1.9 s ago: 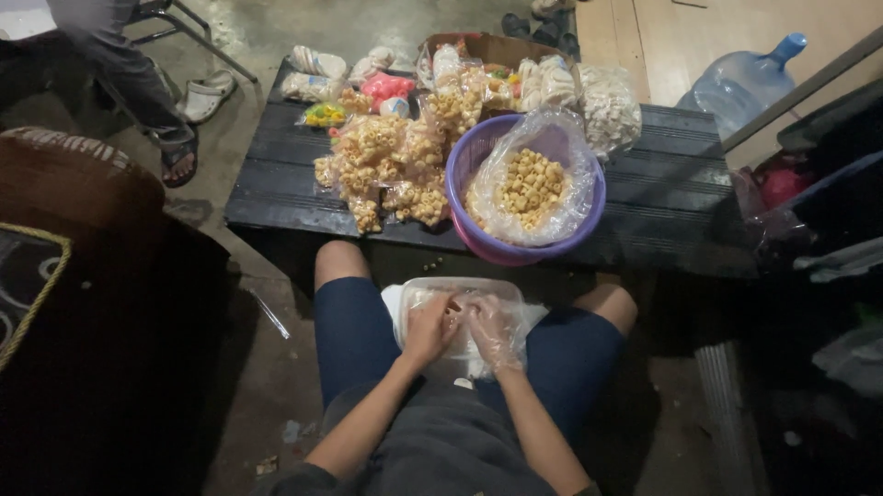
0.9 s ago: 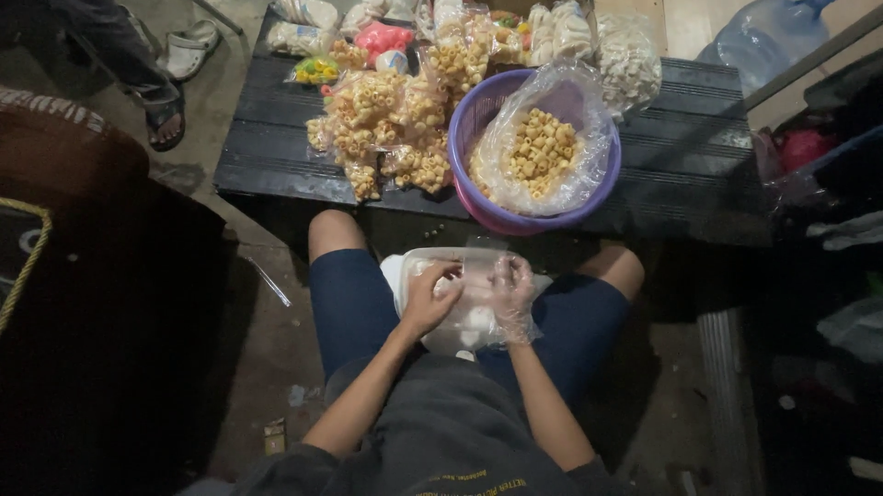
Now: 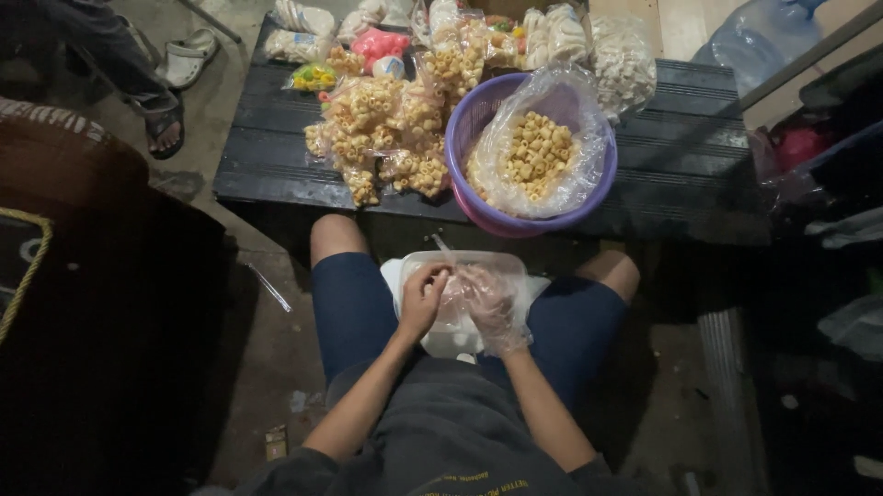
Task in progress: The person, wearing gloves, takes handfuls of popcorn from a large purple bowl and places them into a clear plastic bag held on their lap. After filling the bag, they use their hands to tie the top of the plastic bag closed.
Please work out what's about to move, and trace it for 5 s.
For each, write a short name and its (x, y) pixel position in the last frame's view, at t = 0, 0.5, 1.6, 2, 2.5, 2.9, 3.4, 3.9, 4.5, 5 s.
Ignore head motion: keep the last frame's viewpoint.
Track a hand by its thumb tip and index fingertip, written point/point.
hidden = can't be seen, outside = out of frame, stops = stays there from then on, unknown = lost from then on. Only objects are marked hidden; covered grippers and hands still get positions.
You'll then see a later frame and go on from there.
small clear plastic popcorn bag: (454, 273) (460, 287) (454, 293) (469, 286) (454, 287) (456, 289) (463, 314) (453, 292) (430, 281) (441, 283)
left hand: (446, 273)/(452, 269) (459, 278)/(462, 275) (449, 281)/(449, 262) (470, 312)/(476, 273) (447, 303)/(457, 264) (447, 311)/(463, 265) (462, 326)/(476, 303) (473, 303)/(467, 273) (398, 255)/(442, 252) (462, 289)/(448, 254)
right hand: (454, 278)/(491, 266) (459, 282)/(463, 282) (453, 290)/(463, 288) (474, 280)/(478, 280) (447, 288)/(456, 300) (454, 293)/(454, 304) (446, 348)/(471, 328) (460, 299)/(461, 291) (522, 185)/(533, 176) (510, 172)/(517, 170)

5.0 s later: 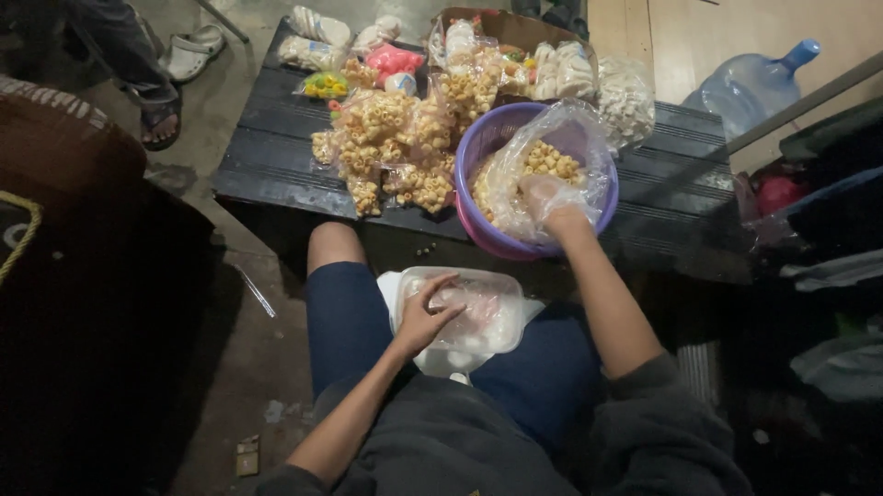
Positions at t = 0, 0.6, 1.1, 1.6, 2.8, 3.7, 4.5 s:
small clear plastic popcorn bag: (446, 302) (473, 258) (477, 289) (481, 295) (473, 332) (477, 309) (481, 299)
left hand: (467, 309)/(455, 274) (504, 268)/(481, 226) (502, 296)/(487, 260) (505, 302)/(493, 264) (491, 297)/(502, 312) (467, 281)/(488, 276) (491, 287)/(495, 266)
right hand: (519, 199)/(525, 197) (533, 174)/(526, 166) (493, 276)/(496, 259) (490, 276)/(489, 260) (481, 323)/(491, 269) (504, 199)/(513, 162) (571, 208)/(558, 214)

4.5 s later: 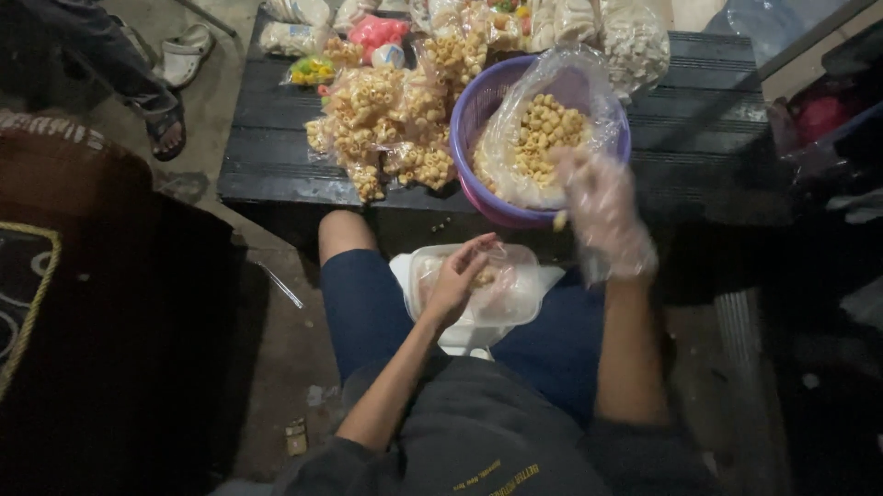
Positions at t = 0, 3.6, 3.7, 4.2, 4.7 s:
small clear plastic popcorn bag: (484, 270) (459, 264) (463, 267) (471, 268) (469, 271)
left hand: (492, 257)/(495, 234) (441, 243)/(465, 232) (463, 253)/(467, 232) (497, 277)/(478, 238) (494, 280)/(483, 242)
right hand: (561, 163)/(549, 172) (490, 305)/(488, 299) (501, 286)/(497, 276) (490, 258)/(484, 236) (481, 269)/(484, 263)

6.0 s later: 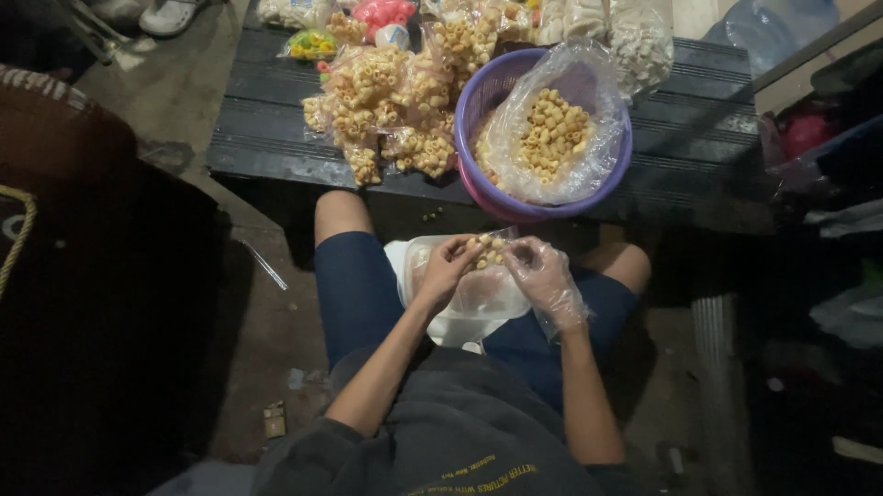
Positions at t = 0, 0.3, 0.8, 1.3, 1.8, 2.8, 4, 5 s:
small clear plastic popcorn bag: (488, 252) (488, 248) (485, 250) (484, 270) (470, 253) (475, 250) (476, 255) (474, 262)
left hand: (483, 249)/(481, 239) (489, 253)/(483, 238) (489, 251)/(485, 238) (465, 246)/(489, 249) (450, 230)/(477, 228) (487, 255)/(488, 231) (479, 239)/(486, 222) (450, 223)/(490, 239)
right hand: (502, 256)/(509, 250) (501, 255)/(509, 249) (493, 257)/(502, 246) (493, 251)/(495, 240) (539, 158)/(541, 151) (496, 236)/(490, 221) (485, 252)/(485, 236) (504, 222)/(507, 212)

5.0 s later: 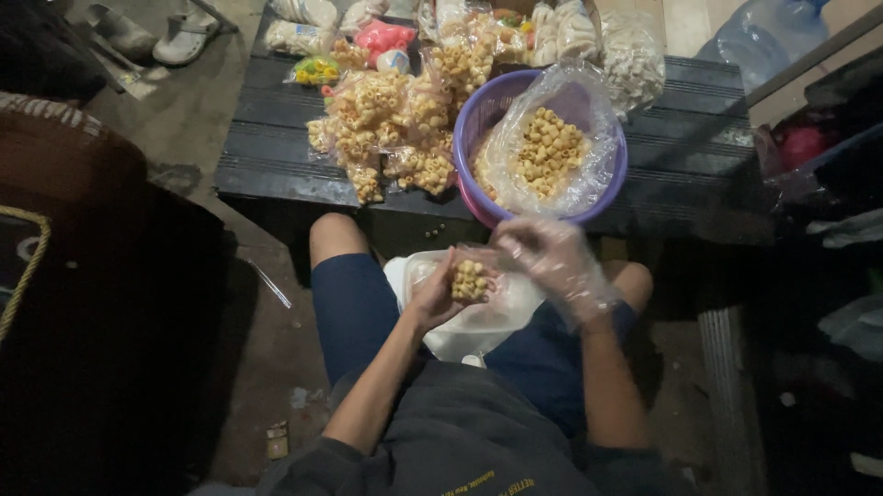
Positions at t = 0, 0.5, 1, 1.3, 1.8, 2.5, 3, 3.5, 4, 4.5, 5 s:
small clear plastic popcorn bag: (470, 280) (433, 181) (448, 213) (454, 218) (461, 227) (477, 223) (477, 221) (475, 232) (471, 236) (476, 220) (481, 220)
left hand: (445, 241)/(486, 256) (408, 165)/(441, 157) (423, 193)/(459, 183) (434, 199)/(459, 191) (448, 204)/(475, 199) (479, 211)/(488, 190) (475, 207)/(491, 196) (465, 197)/(490, 208) (461, 193)/(492, 210) (466, 195)/(481, 197) (467, 197)/(480, 198)
right hand: (497, 241)/(500, 231) (515, 163)/(521, 153) (521, 158)/(531, 154) (508, 169)/(536, 160) (522, 172)/(528, 169) (497, 204)/(490, 189) (494, 203)/(475, 197) (474, 223)/(473, 217) (473, 234)/(476, 215) (485, 199)/(495, 180) (499, 208)/(506, 202)

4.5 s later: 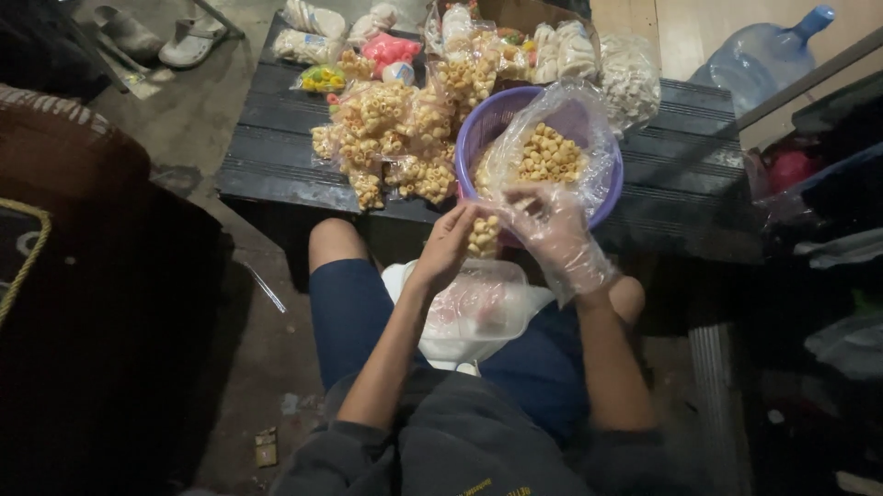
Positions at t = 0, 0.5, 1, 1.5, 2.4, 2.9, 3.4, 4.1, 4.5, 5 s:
small clear plastic popcorn bag: (483, 231) (488, 231) (395, 220) (425, 176) (436, 180) stops
left hand: (473, 207)/(488, 209) (475, 209)/(487, 210) (379, 206)/(374, 207) (435, 182)/(412, 168) (445, 222)/(427, 207) (464, 311)/(464, 281) (461, 286)/(460, 273) (456, 275)/(457, 274) (465, 278)/(465, 274) (459, 274)/(460, 267)
right hand: (493, 210)/(503, 193) (506, 221)/(513, 215) (459, 287)/(458, 285) (464, 289)/(463, 287) (464, 295)/(471, 289) (468, 294)/(467, 286) (470, 282)/(474, 277) (471, 280)/(474, 279) (474, 280)/(479, 278) (485, 274)/(484, 273)

